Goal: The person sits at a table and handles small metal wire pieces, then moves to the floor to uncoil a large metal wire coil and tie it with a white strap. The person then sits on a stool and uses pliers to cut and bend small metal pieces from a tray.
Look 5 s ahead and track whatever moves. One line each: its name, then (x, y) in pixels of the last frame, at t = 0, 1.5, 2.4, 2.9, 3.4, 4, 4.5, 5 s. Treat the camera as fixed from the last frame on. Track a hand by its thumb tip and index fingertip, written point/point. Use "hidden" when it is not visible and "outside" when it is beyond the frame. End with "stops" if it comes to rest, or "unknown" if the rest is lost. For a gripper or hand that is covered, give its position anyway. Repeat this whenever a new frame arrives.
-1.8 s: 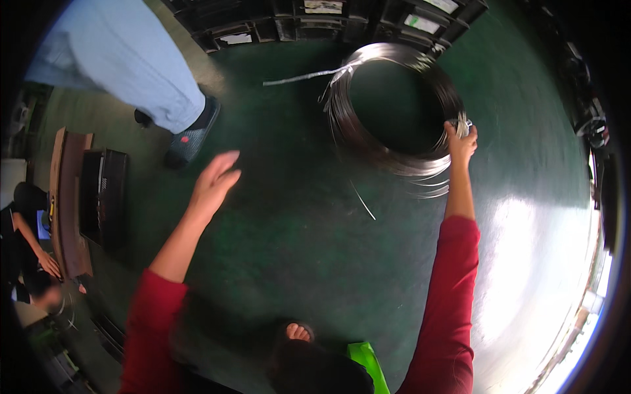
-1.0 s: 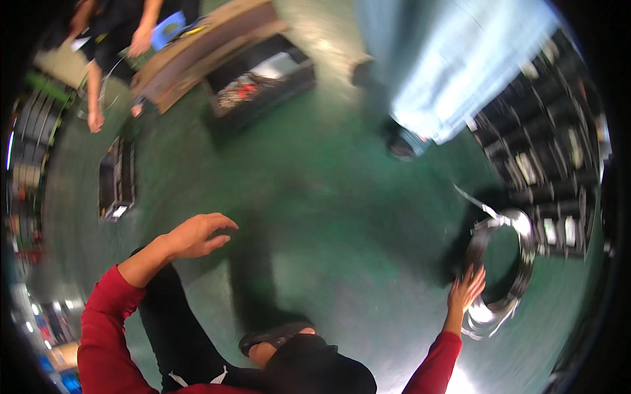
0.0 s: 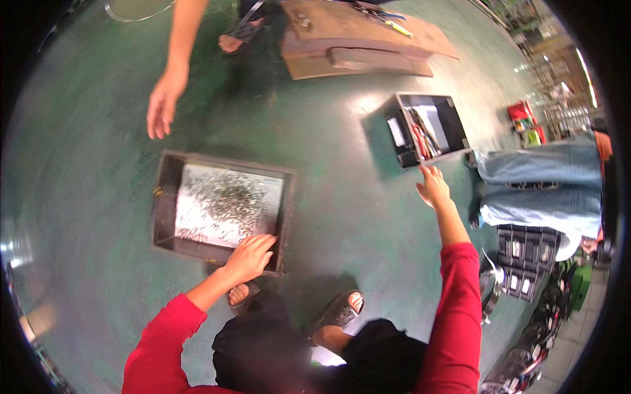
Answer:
black tray of wire hooks: (223, 210) (256, 169) stops
red-handled cutting pliers: (421, 141) (368, 227) (376, 300) (375, 278) (359, 272) (341, 265) (321, 268) (323, 267)
left hand: (272, 255)/(273, 238) (264, 242)/(276, 228) (288, 162)/(291, 160) (285, 149)/(293, 147) (290, 189)/(297, 183) (311, 252)/(319, 243) (305, 257)/(301, 261) (306, 257)/(311, 258)
right hand: (420, 186)/(422, 168) (364, 249)/(383, 229) (359, 317)/(368, 294) (357, 289)/(361, 272) (336, 284)/(342, 266) (315, 268)/(323, 252) (317, 277)/(326, 257) (309, 279)/(335, 252)

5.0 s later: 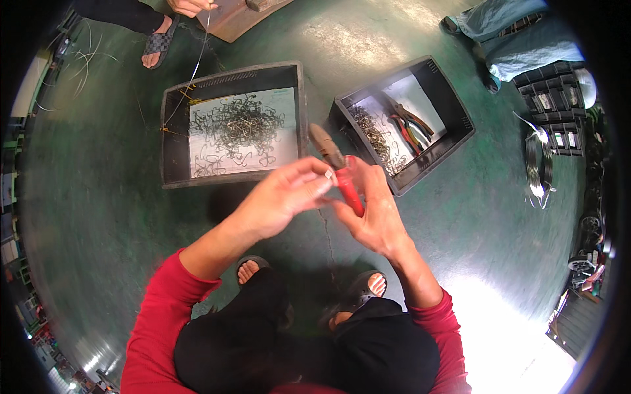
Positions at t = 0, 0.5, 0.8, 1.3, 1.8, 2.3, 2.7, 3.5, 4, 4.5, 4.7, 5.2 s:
red-handled cutting pliers: (341, 172) (339, 187) (339, 196) stops
black smartphone: hidden hidden hidden hidden hidden hidden hidden (543, 180) (543, 180) (543, 180) (547, 178) (590, 180)
left hand: (319, 174)/(327, 173) (258, 134)/(257, 129) (259, 145)/(259, 115) (263, 340)/(290, 310) (575, 315)/(575, 301) (601, 226)/(598, 223) unknown
right hand: (341, 201)/(355, 157) (340, 210)/(352, 183) (346, 217)/(351, 190) (420, 370)/(420, 361) (504, 382)/(495, 379) (575, 312)/(569, 312) (593, 270)/(588, 271) (599, 191)/(597, 188) (598, 162)/(596, 161) (579, 160)/(578, 160) (581, 157)/(580, 159) (592, 146)/(592, 149)

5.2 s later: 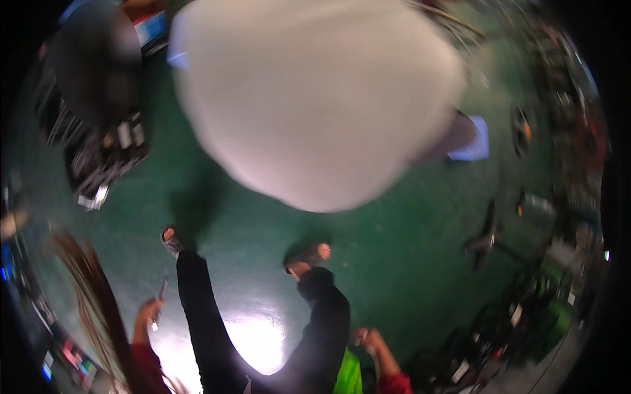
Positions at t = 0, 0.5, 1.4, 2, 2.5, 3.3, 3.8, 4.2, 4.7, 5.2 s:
black smartphone: (160, 298) hidden hidden hidden (119, 352) (22, 235) hidden hidden hidden hidden
blue plastic stool: (471, 139) (471, 139) (507, 265) (254, 295) (55, 236) hidden hidden (21, 163) (29, 157) (31, 155)
left hand: (161, 300)/(163, 305) (287, 339)/(281, 337) (396, 350)/(393, 348) outside (119, 354)/(124, 352) (19, 233)/(24, 235) unknown
right hand: (363, 316)/(357, 321) (463, 170)/(458, 174) (474, 252)/(473, 241) (248, 328)/(235, 296) (61, 238)/(59, 200) unknown

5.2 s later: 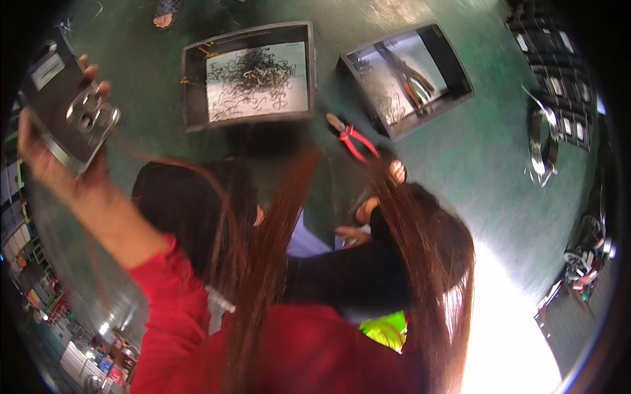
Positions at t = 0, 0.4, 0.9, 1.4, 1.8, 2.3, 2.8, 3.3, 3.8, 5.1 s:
red-handled cutting pliers: (348, 134) (348, 134) (348, 134) (337, 121) (353, 120) (374, 131) (360, 115) (363, 131) (361, 130) (383, 149)
small metal wire hook: hidden hidden hidden hidden hidden (283, 63) (326, 68) (344, 76) (347, 81) (366, 100)
black smartphone: (67, 103) (106, 257) (291, 316) hidden hidden hidden hidden hidden hidden hidden
left hand: (32, 109)/(65, 61) (114, 301)/(96, 210) (288, 319)/(312, 310) (207, 75)/(216, 65) (292, 71)/(291, 66) (281, 66)/(279, 67) (317, 69)/(324, 68) (338, 77)/(347, 72) (339, 84)/(350, 80) (355, 97)/(373, 98)
right hand: (347, 248)/(345, 224) (448, 201)/(454, 189) (471, 163)/(474, 131) (336, 147)/(347, 115) (350, 138)/(356, 124) (358, 145)/(358, 129) (357, 143)/(342, 121) (362, 159)/(352, 133) (358, 156)/(353, 131) (373, 165)/(365, 147)

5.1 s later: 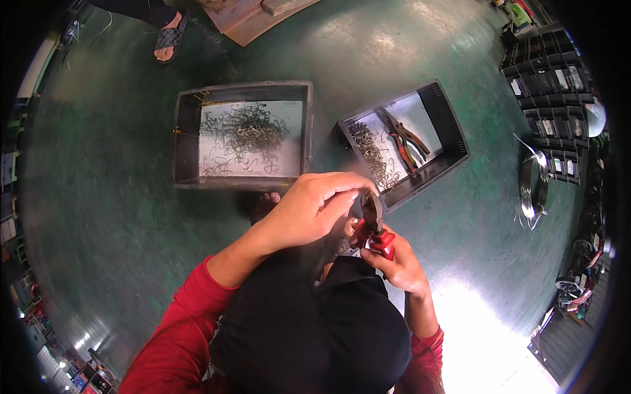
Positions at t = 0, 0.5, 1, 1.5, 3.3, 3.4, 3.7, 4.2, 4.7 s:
red-handled cutting pliers: (376, 234) (375, 233) (381, 231) (384, 229) (366, 211) (366, 211) (370, 213) (370, 215) (376, 218)
small metal wire hook: (363, 194) (363, 193) hidden hidden (347, 159) (347, 160) (352, 162) (353, 167) (347, 179)
left hand: (352, 192)/(370, 191) (352, 191)/(370, 190) (376, 219)/(379, 196) (377, 216)/(384, 193) (330, 163)/(339, 160) (331, 164)/(340, 161) (336, 168)/(345, 162) (338, 174)/(348, 165) (334, 167)/(353, 157)
right hand: (364, 253)/(357, 234) (363, 251)/(358, 233) (375, 239)/(375, 216) (377, 235)/(381, 213) (359, 233)/(345, 224) (360, 232)/(346, 224) (359, 231)/(353, 223) (359, 236)/(350, 223) (362, 232)/(363, 210)

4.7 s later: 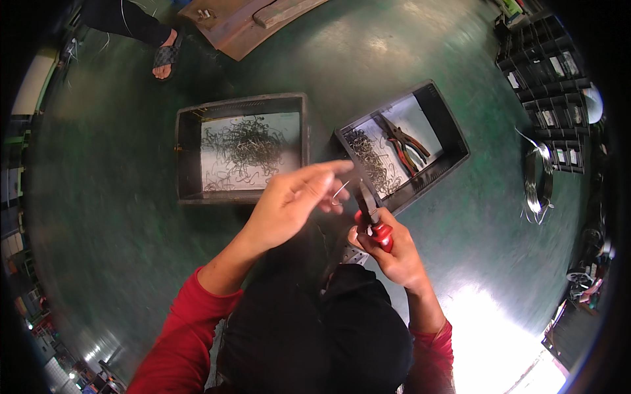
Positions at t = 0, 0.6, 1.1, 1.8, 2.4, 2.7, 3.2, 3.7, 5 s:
red-handled cutting pliers: (374, 226) (374, 220) (374, 214) (394, 223) (421, 175) (414, 218) (408, 220) (364, 220) (376, 220)
small metal wire hook: (341, 189) (339, 160) (337, 139) (345, 196) (358, 151) (354, 166) (355, 165) (359, 172) (365, 169)
left hand: (327, 178)/(346, 167) (343, 189)/(362, 179) (327, 143)/(327, 142) (336, 198)/(336, 192) (351, 151)/(351, 148) (330, 172)/(331, 153) (345, 168)/(343, 161) (343, 164)/(341, 161) (354, 183)/(351, 179)
right hand: (361, 240)/(361, 219) (372, 228)/(371, 201) (363, 229)/(365, 212) (382, 233)/(382, 221) (412, 177)/(408, 172) (407, 216)/(404, 213) (399, 221)/(399, 216) (359, 231)/(356, 223) (372, 239)/(374, 231)

